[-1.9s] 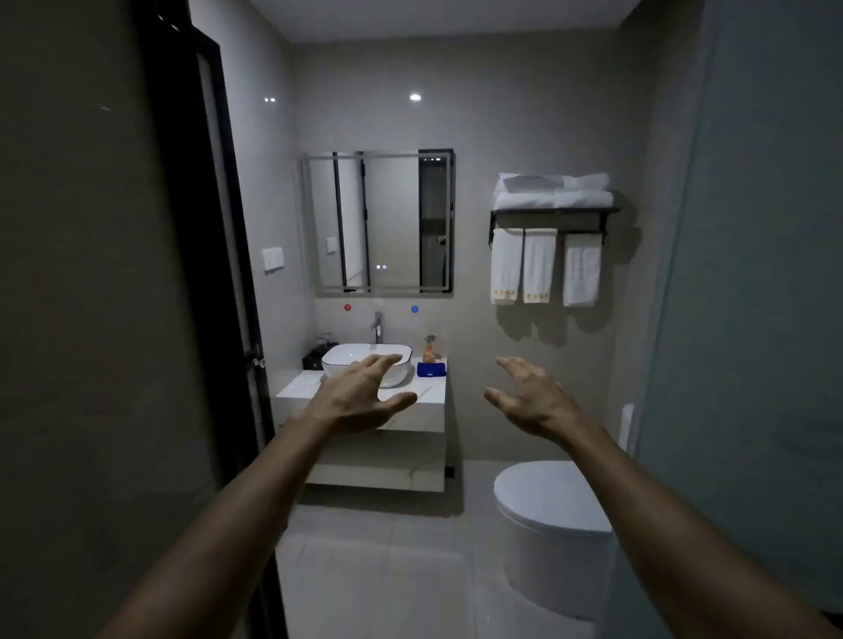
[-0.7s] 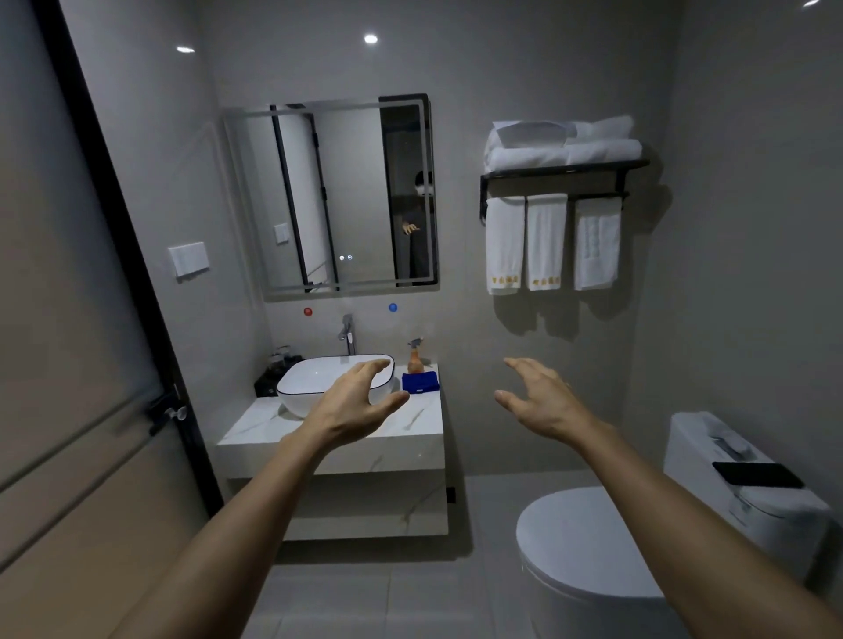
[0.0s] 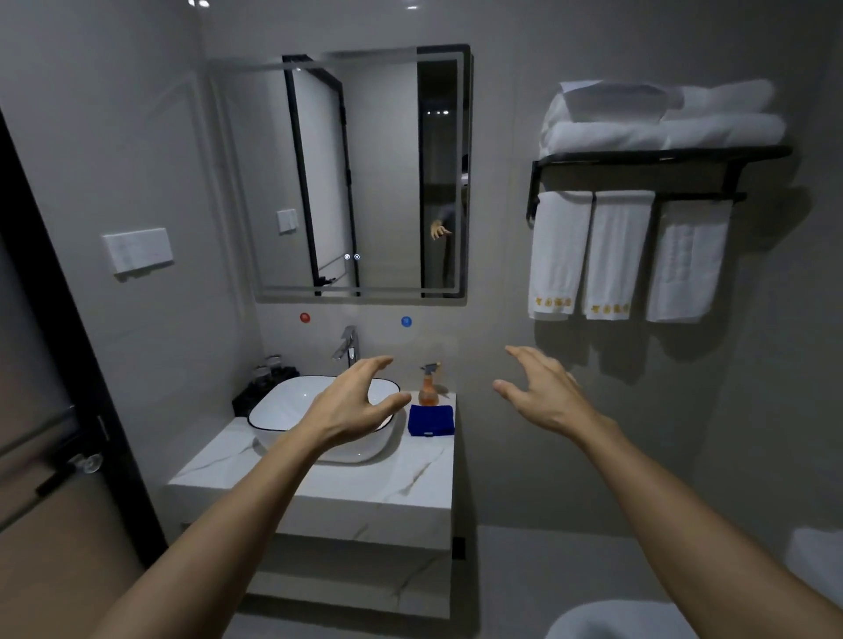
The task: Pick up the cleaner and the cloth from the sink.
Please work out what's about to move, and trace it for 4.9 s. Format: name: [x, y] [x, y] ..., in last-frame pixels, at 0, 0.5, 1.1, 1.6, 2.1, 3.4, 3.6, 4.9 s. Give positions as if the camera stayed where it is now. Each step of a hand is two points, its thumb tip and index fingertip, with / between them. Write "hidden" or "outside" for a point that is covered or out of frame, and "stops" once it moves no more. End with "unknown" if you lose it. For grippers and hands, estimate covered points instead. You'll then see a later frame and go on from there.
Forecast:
orange spray bottle: [428, 387] [428, 387] [428, 387] [428, 387] [428, 387] [427, 386] [424, 377] [401, 332]
left hand: [408, 390]/[391, 350] [395, 335]/[386, 310] [400, 320]/[396, 303] [403, 335]/[399, 327] [404, 349]/[403, 347] [437, 371]/[436, 372] [432, 357]/[435, 357] [402, 313]/[408, 313]
right hand: [496, 378]/[508, 341] [453, 334]/[465, 311] [445, 324]/[455, 310] [440, 344]/[449, 335] [440, 363]/[448, 357] [444, 400]/[447, 400] [443, 398]/[446, 399] [425, 402]/[429, 403]

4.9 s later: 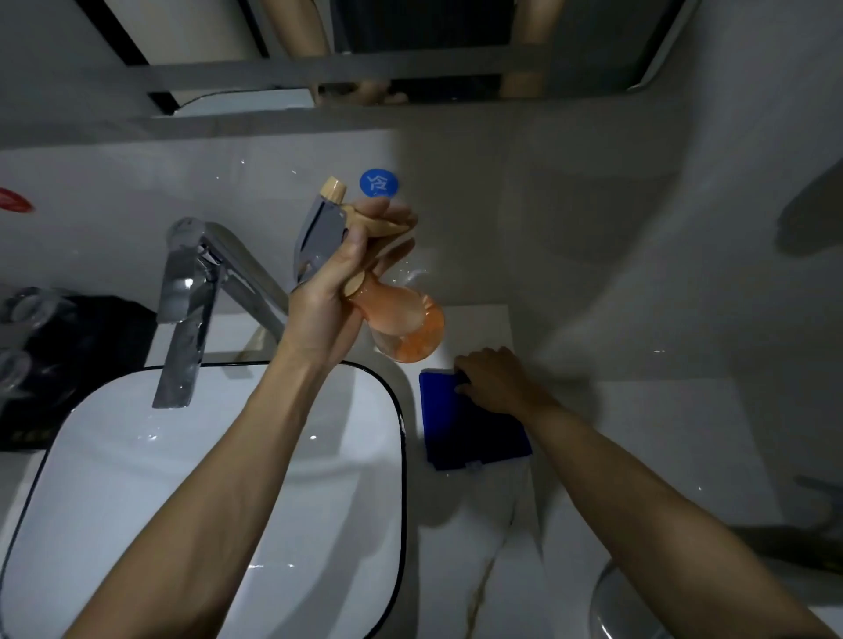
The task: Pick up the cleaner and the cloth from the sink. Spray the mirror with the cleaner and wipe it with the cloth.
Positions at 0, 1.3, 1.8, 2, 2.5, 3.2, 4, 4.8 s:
orange spray bottle: [375, 292] [340, 356] [330, 338] [298, 326] [26, 146] hidden hidden hidden
blue cleaning cloth: [468, 422] [465, 433] [479, 360] [486, 305] [493, 52] hidden hidden hidden
left hand: [366, 224]/[392, 202] [336, 271]/[357, 263] [316, 243]/[347, 224] [258, 195]/[299, 181] unknown
right hand: [456, 383]/[462, 374] [493, 474]/[463, 432] [483, 348]/[480, 333] [514, 276]/[472, 276] outside unknown

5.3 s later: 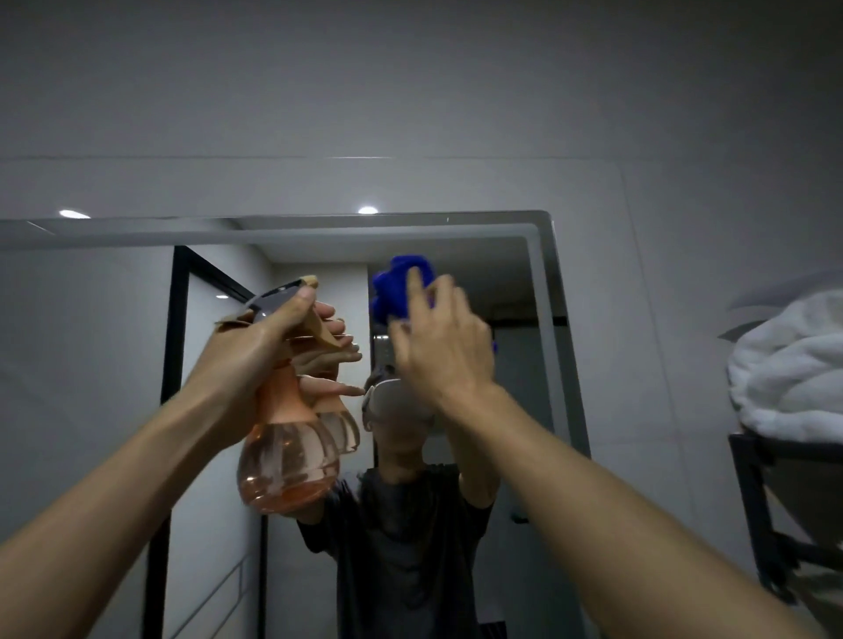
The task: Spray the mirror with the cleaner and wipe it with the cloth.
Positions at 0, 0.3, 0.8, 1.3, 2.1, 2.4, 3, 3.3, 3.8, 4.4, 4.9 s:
orange spray bottle: [285, 406] [279, 415] [297, 399] [273, 397] [222, 422] [201, 439] [141, 462] [113, 459] [5, 445] [6, 446] [33, 443]
blue cleaning cloth: [415, 296] [423, 337] [455, 256] [518, 256] [492, 305] [477, 252] [405, 315] [406, 316] [229, 298] [406, 271] [239, 374]
left hand: [313, 292]/[335, 310] [306, 305]/[328, 319] [319, 292]/[341, 309] [295, 287]/[319, 307] [259, 307]/[286, 327] [239, 322]/[268, 343] [195, 341]/[208, 374] [175, 334]/[189, 368] [57, 314]/[105, 335] [60, 318]/[112, 340] [71, 317]/[122, 337]
right hand: [392, 316]/[417, 269] [429, 365]/[426, 311] [436, 253]/[465, 210] [509, 261]/[527, 215] [481, 314]/[501, 266] [458, 251]/[488, 207] [397, 335]/[412, 286] [398, 331]/[414, 283] [208, 325]/[231, 270] [389, 266]/[425, 229] [243, 404]/[228, 348]

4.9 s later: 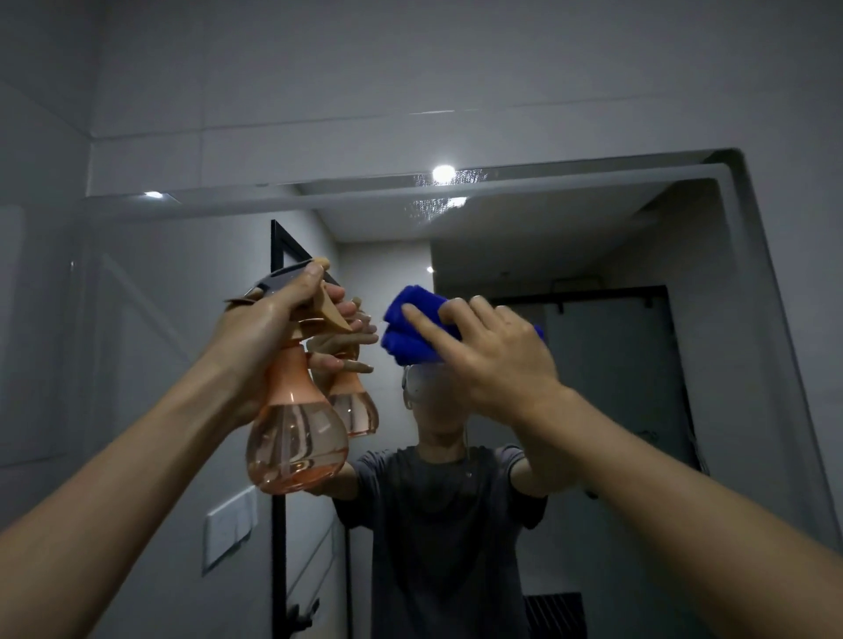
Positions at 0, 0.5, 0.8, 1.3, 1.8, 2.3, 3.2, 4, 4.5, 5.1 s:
orange spray bottle: [292, 389] [272, 380] [245, 383] [226, 418] [162, 480] [90, 457] [46, 439] [72, 426] outside outside
blue cleaning cloth: [432, 329] [490, 179] [377, 283] [498, 235] [431, 263] [319, 223] [214, 224] [288, 221] [181, 351] [184, 346]
left hand: [320, 266]/[347, 289] [300, 257]/[326, 281] [266, 261]/[299, 282] [248, 292]/[277, 316] [202, 344]/[222, 383] [135, 321]/[164, 328] [52, 308]/[102, 307] [74, 291]/[118, 302] outside/[28, 407] outside/[15, 408]
right hand: [436, 359]/[423, 303] [467, 178]/[500, 134] [372, 316]/[374, 260] [478, 242]/[508, 193] [419, 287]/[435, 233] [296, 237]/[321, 185] [202, 244]/[209, 195] [272, 237]/[285, 183] [190, 383]/[169, 329] [186, 372]/[179, 319]

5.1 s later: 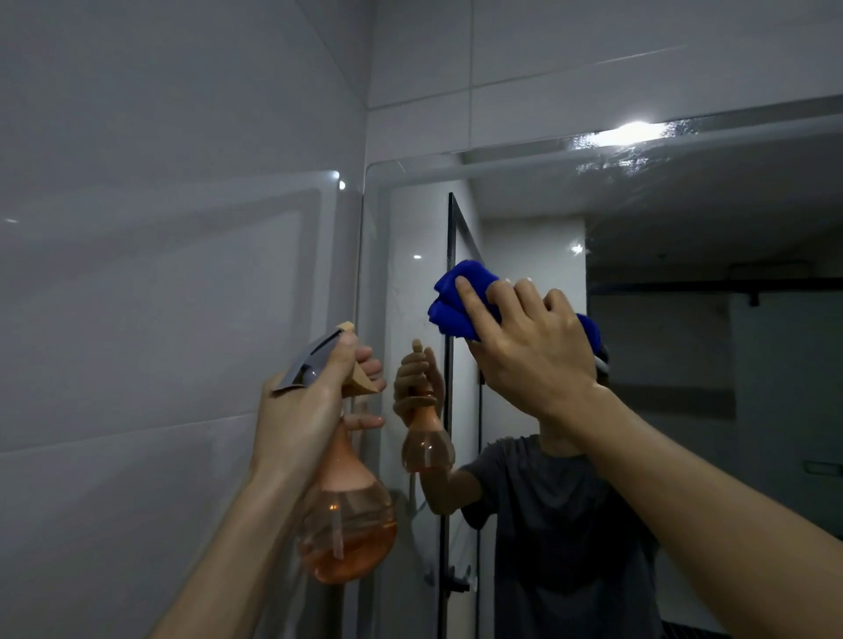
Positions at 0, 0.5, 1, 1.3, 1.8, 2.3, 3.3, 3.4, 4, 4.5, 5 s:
orange spray bottle: [340, 468] [304, 437] [325, 429] [322, 444] [364, 444] [445, 540] outside outside outside outside outside
blue cleaning cloth: [479, 306] [382, 331] [428, 153] [381, 352] [552, 164] [641, 256] outside outside outside outside outside
left hand: [354, 333]/[371, 350] [309, 298]/[334, 309] [324, 277]/[351, 306] [304, 290]/[335, 316] [361, 310]/[384, 325] [469, 382]/[488, 395] outside outside outside outside outside
right hand: [478, 332]/[478, 279] [377, 369]/[361, 326] [419, 170]/[425, 129] [381, 386]/[353, 341] [530, 181]/[548, 126] [631, 284]/[644, 221] outside outside outside outside outside

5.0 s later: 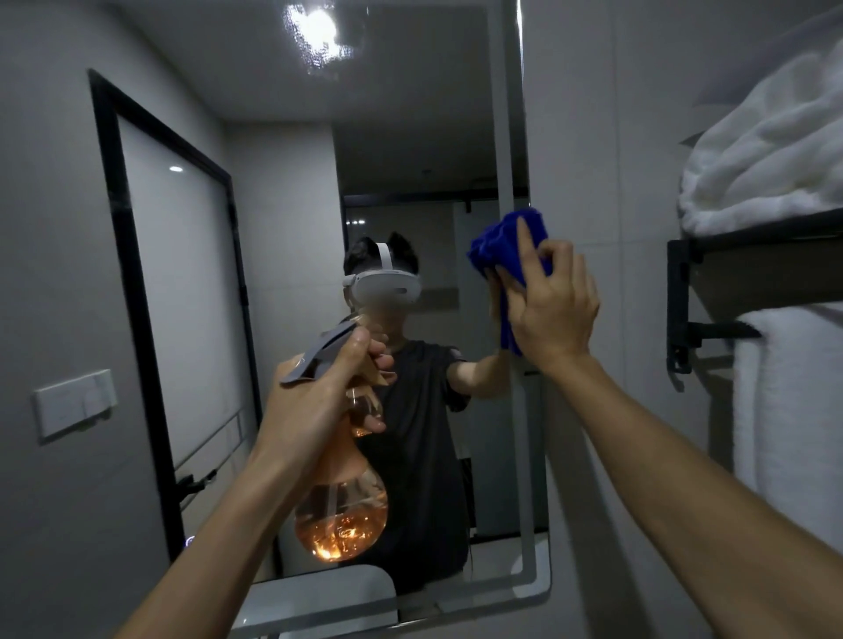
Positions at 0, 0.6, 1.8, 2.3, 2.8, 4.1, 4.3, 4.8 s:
orange spray bottle: [342, 457] [347, 448] [196, 508] [159, 493] [137, 484] [131, 473] [115, 481] [38, 498]
blue cleaning cloth: [518, 264] [481, 312] [489, 286] [445, 293] [315, 383] [411, 206] [298, 307] [330, 265]
left hand: [365, 333]/[384, 348] [366, 329]/[383, 341] [235, 372]/[258, 378] [187, 361]/[210, 360] [156, 359]/[191, 359] [154, 348]/[188, 363] [142, 357]/[177, 361] [76, 357]/[114, 369]
right hand: [509, 263]/[529, 222] [484, 334]/[480, 283] [489, 261]/[504, 238] [428, 285]/[462, 241] [324, 394]/[290, 361] [389, 201]/[422, 147] [304, 337]/[283, 278] [327, 276]/[327, 210]

